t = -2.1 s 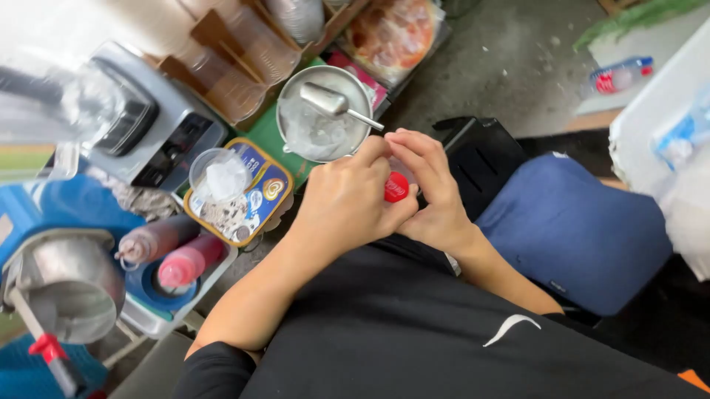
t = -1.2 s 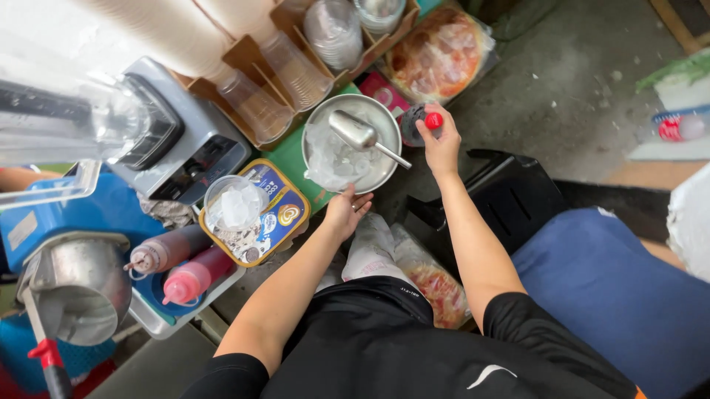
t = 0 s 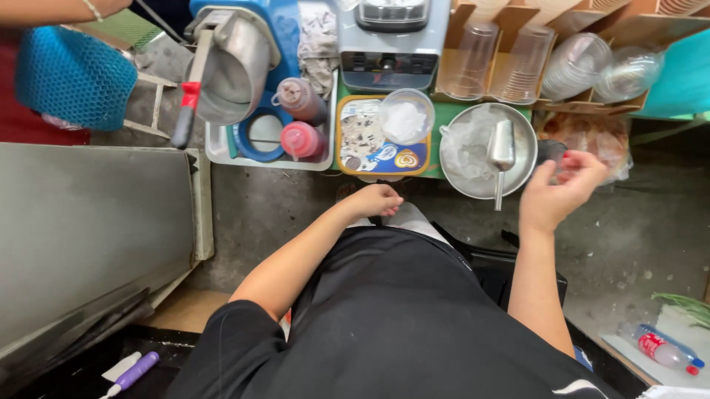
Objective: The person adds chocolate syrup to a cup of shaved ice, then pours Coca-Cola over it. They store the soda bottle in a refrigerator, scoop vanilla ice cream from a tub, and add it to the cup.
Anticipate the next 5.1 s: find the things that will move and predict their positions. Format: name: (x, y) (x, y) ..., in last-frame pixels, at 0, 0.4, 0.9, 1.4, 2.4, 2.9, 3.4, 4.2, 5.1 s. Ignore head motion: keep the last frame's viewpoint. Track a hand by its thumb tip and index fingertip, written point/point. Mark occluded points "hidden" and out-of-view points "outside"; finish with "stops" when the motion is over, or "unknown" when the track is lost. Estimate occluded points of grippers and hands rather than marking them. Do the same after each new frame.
chocolate syrup squeeze bottle: (303, 101) (303, 101) (296, 93) (330, 140) (492, 231) (579, 223) (619, 160) (497, 101) (446, 67)
left hand: (402, 199)/(400, 204) (315, 202)/(313, 200) (273, 198)/(278, 194) (331, 177)/(289, 109) (414, 226)/(401, 224) (440, 181)/(422, 184) (395, 123)/(389, 134) (338, 99)/(337, 108) (342, 82)/(340, 95)
right hand: (557, 165)/(568, 158) (330, 128)/(300, 85) (284, 121)/(280, 69) (304, 170)/(330, 114) (530, 233)/(512, 218) (618, 241)/(654, 197) (639, 181)/outside (484, 96)/(542, 50) (403, 63)/(447, 23)

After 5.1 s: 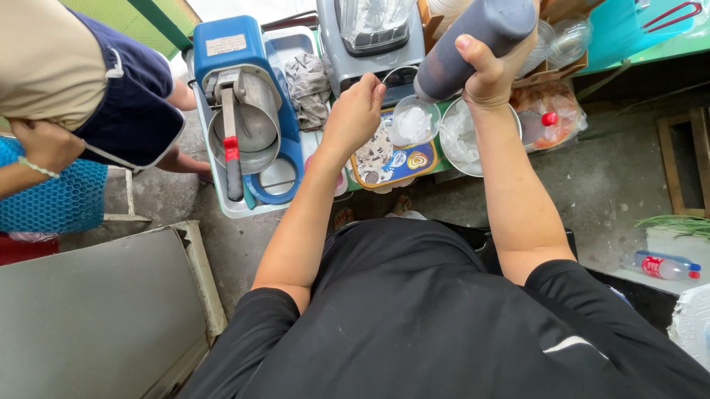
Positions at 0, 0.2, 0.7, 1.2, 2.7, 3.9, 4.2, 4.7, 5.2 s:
chocolate syrup squeeze bottle: (472, 47) (474, 44) (476, 44) (481, 45) (475, 89) (440, 61) (453, 54) (471, 57) (478, 79)
left hand: (379, 85)/(375, 99) (382, 84)/(378, 99) (387, 86)/(382, 99) (394, 86)/(388, 101) (387, 109)/(383, 119) (371, 99)/(368, 111) (385, 93)/(381, 103) (400, 94)/(395, 105) (403, 105)/(398, 117)
right hand: (464, 40)/outside (465, 38)/outside (467, 39)/outside (471, 39)/outside (463, 88)/(495, 50) (431, 58)/(456, 21) (446, 49)/(474, 14) (460, 53)/(491, 18) (465, 79)/(500, 45)

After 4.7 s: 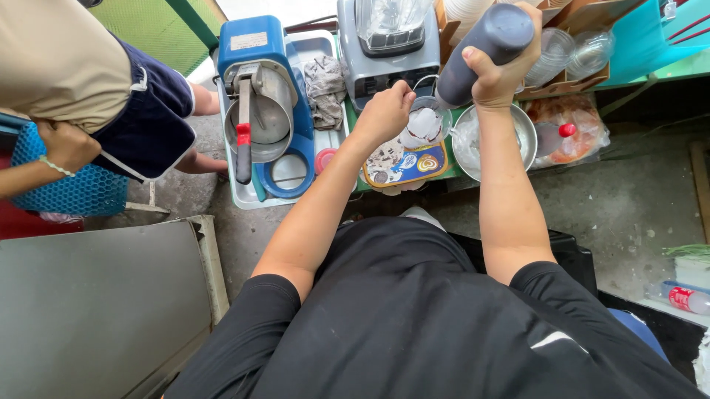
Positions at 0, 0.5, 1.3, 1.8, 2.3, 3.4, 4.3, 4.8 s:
chocolate syrup squeeze bottle: (483, 55) (489, 78) (449, 95) (448, 66) (483, 81) (443, 55) (461, 92) (490, 87)
left hand: (411, 92)/(407, 104) (414, 103)/(408, 115) (379, 117)/(375, 129) (379, 102)/(379, 113) (407, 106)/(405, 116) (381, 89)/(381, 101) (391, 118)/(388, 127) (416, 112)/(413, 123)
right hand: (470, 48)/(502, 14) (473, 73)/(510, 40) (431, 92)/(462, 59) (433, 58)/(462, 15) (472, 74)/(502, 45) (428, 48)/(455, 9) (449, 89)/(478, 56) (479, 82)/(512, 52)

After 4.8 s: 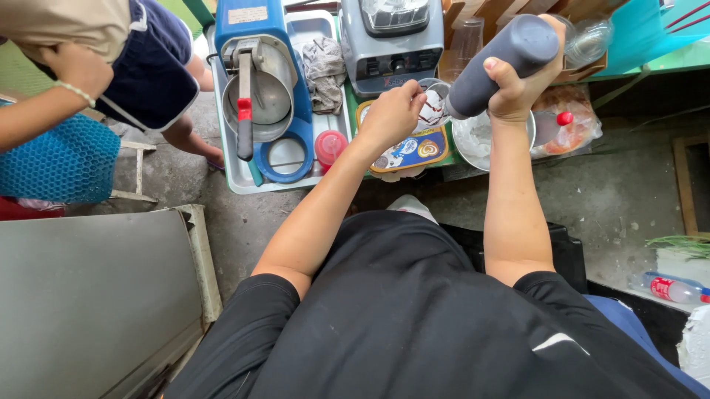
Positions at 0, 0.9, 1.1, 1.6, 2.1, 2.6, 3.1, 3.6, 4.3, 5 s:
chocolate syrup squeeze bottle: (499, 68) (483, 19) (471, 21) (497, 39) (487, 73) (487, 67) (522, 80) (520, 72) (524, 65) (511, 84)
left hand: (421, 94)/(417, 106) (413, 64)/(410, 78) (403, 66)/(400, 80) (425, 74)/(421, 87) (417, 95)/(413, 108) (406, 91)/(403, 102) (444, 70)/(445, 78) (438, 75)/(422, 94) (434, 85)/(439, 87) (460, 82)/(459, 80)
right hand: (492, 61)/(525, 29) (478, 9)/outside (463, 11)/outside (485, 32)/outside (474, 66)/(505, 34) (490, 59)/(517, 30) (566, 67)/(552, 58) (558, 53)/(541, 46) (565, 45)/(550, 39) (560, 63)/(533, 73)

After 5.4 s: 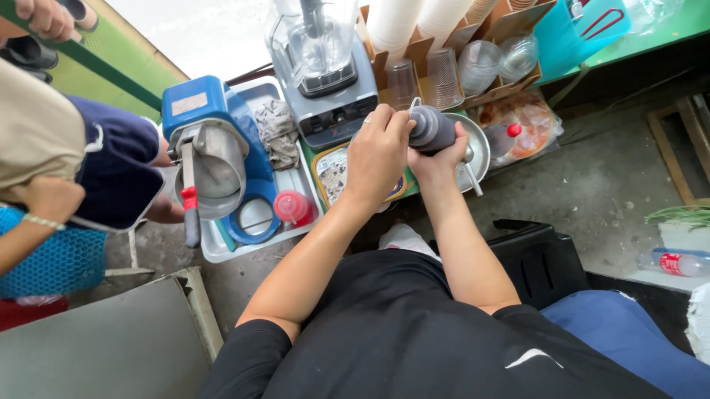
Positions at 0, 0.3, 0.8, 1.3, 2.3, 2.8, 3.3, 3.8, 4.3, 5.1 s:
chocolate syrup squeeze bottle: (430, 129) (407, 130) (392, 135) (405, 122) (411, 69) (403, 89) (400, 83) (395, 93) stops
pink syrup squeeze bottle: (294, 207) (294, 207) (294, 207) (294, 207) (294, 207) (294, 207) (294, 207) (296, 212) (329, 211) (438, 79)
stack of clear ribbed plastic cups: (443, 78) (443, 78) (445, 65) outside hidden hidden hidden hidden hidden hidden
stack of clear plastic cups: (402, 83) (402, 83) (402, 83) (402, 83) outside outside hidden hidden hidden hidden
left hand: (412, 121)/(403, 121) (446, 152)/(369, 73) (430, 133)/(346, 82) (448, 118)/(367, 74) (446, 86)/(418, 19) (419, 115)/(418, 60) (419, 105)/(409, 47) (283, 260)/(275, 260) (285, 253)/(280, 256) (334, 229)/(329, 235)
right hand: (454, 119)/(431, 120) (438, 102)/(402, 106) (429, 75)/(458, 58) outside outside outside outside (313, 227)/(288, 182) (325, 236)/(317, 183) (428, 86)/(445, 58)

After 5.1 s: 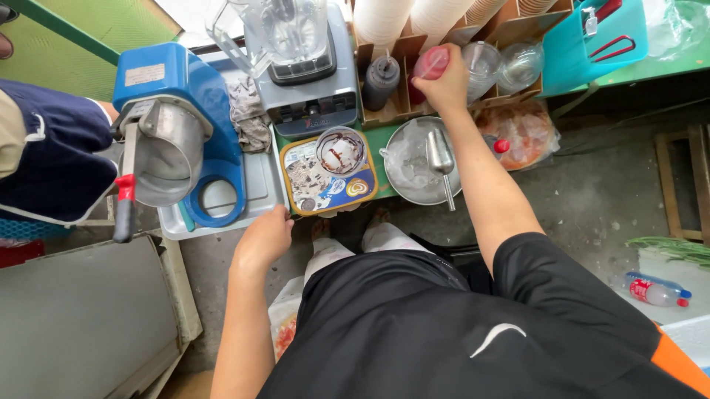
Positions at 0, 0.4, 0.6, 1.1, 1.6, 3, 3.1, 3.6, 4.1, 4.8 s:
large Coca-Cola bottle: (491, 145) (491, 145) (485, 149) (537, 184) (532, 283) (304, 237) (301, 235) (301, 230) (255, 246) (244, 224)
red bottle cap: (501, 145) (501, 145) (499, 143) (592, 178) hidden (363, 240) (359, 235) (324, 239) (299, 231) (296, 215)
left hand: (288, 221)/(284, 225) (319, 227)/(319, 230) (363, 222)/(360, 222) (468, 211)/(467, 217) (427, 261)/(428, 205) (259, 215)/(293, 224) (257, 215)/(292, 225) (236, 230)/(273, 239) (208, 235)/(242, 253) (182, 245)/(214, 257)
right hand: (413, 79)/(436, 49) (506, 87)/(518, 91) (487, 143)/(500, 139) (572, 173)/(588, 175) unknown

